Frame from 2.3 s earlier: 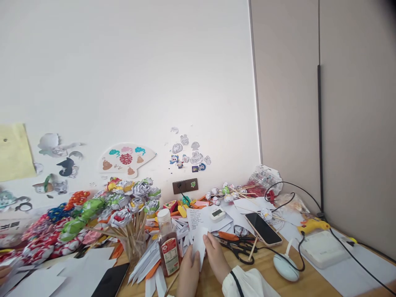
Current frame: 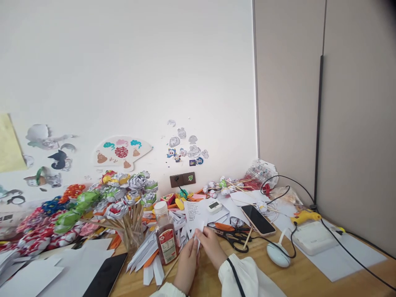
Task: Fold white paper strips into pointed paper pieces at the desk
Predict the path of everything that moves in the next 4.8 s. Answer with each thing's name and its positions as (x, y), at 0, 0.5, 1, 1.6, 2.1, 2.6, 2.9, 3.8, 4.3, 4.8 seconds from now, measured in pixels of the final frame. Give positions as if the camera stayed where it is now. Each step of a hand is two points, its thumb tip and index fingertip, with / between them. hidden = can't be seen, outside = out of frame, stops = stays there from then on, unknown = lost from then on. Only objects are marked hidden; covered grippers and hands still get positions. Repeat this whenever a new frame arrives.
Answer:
left hand: (201, 238)/(203, 249) (201, 240)/(200, 250) (205, 244)/(202, 250) (205, 243)/(206, 250) (199, 238)/(198, 246) (195, 235)/(200, 243) (198, 238)/(201, 243) (196, 237)/(197, 234) (197, 239)/(198, 236) (204, 243)/(204, 239)
right hand: (197, 229)/(196, 236) (196, 230)/(192, 234) (198, 228)/(194, 231) (205, 221)/(203, 232) (209, 219)/(213, 230) (210, 227)/(213, 235) (200, 246)/(197, 244) (207, 240)/(197, 235) (203, 240)/(200, 241) (204, 239)/(202, 240)

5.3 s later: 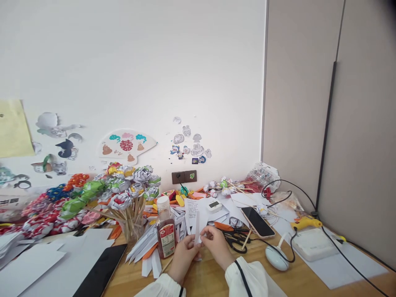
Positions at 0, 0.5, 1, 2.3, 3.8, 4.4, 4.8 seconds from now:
left hand: (205, 243)/(203, 239) (204, 241)/(202, 239) (206, 248)/(205, 239) (203, 241)/(200, 243) (200, 241)/(197, 233) (200, 240)/(198, 244) (199, 241)/(197, 244)

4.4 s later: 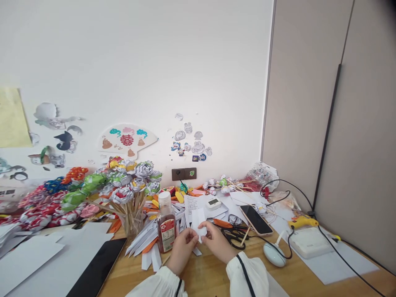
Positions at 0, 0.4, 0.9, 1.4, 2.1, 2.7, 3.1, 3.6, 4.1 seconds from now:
left hand: (200, 235)/(198, 239) (199, 236)/(197, 239) (197, 236)/(196, 239) (197, 234)/(194, 232) (196, 243)/(196, 231) (199, 244)/(198, 227) (201, 242)/(199, 227) stops

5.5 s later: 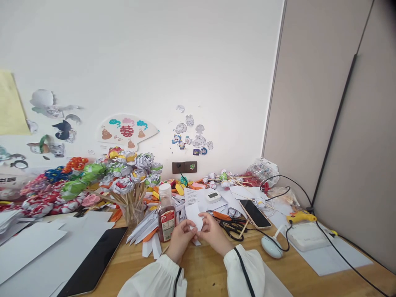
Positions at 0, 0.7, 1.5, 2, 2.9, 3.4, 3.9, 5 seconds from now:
folded white paper strip: (194, 217) (197, 217) (203, 227) (202, 226) (196, 221) (197, 220) (194, 218) (197, 220)
left hand: (199, 227)/(195, 227) (198, 224)/(191, 216) (196, 223)/(196, 218) (201, 225)/(197, 231) (196, 223)/(192, 225) (199, 224)/(195, 225) (199, 225)/(195, 230) (202, 227)/(199, 232)
right hand: (198, 233)/(199, 217) (203, 231)/(201, 215) (212, 224)/(209, 222) (208, 219)/(206, 215) (198, 233)/(198, 226) (200, 226)/(198, 228) (200, 226)/(200, 223) (201, 229)/(202, 229)

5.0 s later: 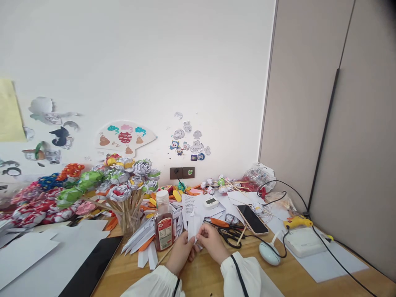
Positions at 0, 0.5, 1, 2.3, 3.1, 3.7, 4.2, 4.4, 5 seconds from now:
folded white paper strip: (194, 228) (195, 229) (193, 227) (196, 246) (198, 247) (201, 248) stops
left hand: (200, 235)/(197, 241) (201, 239)/(198, 240) (200, 235)/(196, 236) (196, 232)/(192, 233) (194, 230)/(193, 239) (195, 236)/(195, 234) (196, 231)/(197, 236) (194, 228)/(194, 238) (197, 231)/(194, 240)
right hand: (199, 237)/(200, 237) (200, 237)/(199, 236) (200, 229)/(201, 223) (200, 231)/(198, 229) (200, 232)/(192, 226) (201, 232)/(193, 228) (201, 233)/(192, 229) (201, 234)/(191, 232) (237, 217)/(242, 209)

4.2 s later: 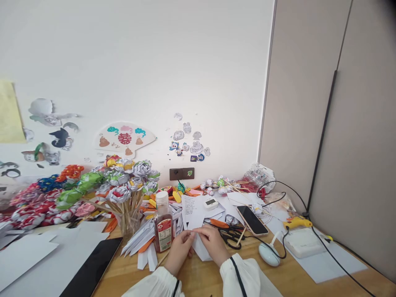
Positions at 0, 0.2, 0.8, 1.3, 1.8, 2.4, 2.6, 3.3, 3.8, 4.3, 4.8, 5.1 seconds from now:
folded white paper strip: (200, 247) (200, 247) (202, 249) (201, 250) (202, 250) (201, 253) (203, 253) (201, 255) (200, 257) (201, 256) (199, 259) (201, 261)
left hand: (196, 232)/(197, 237) (194, 229)/(194, 239) (197, 232)/(194, 241) (197, 233)/(194, 242) (198, 233)/(195, 242) (196, 237)/(197, 242) (196, 236)/(196, 244) (196, 243)/(202, 239) (197, 244)/(203, 241) (198, 238)/(197, 247) stops
right hand: (200, 234)/(191, 230) (201, 235)/(191, 233) (237, 218)/(242, 209) (198, 234)/(198, 244) (199, 233)/(199, 241) (200, 235)/(198, 238) (199, 236)/(197, 237) (199, 235)/(198, 237) (199, 235)/(198, 238) (201, 235)/(200, 237) (200, 236)/(199, 239) (200, 237)/(199, 241)

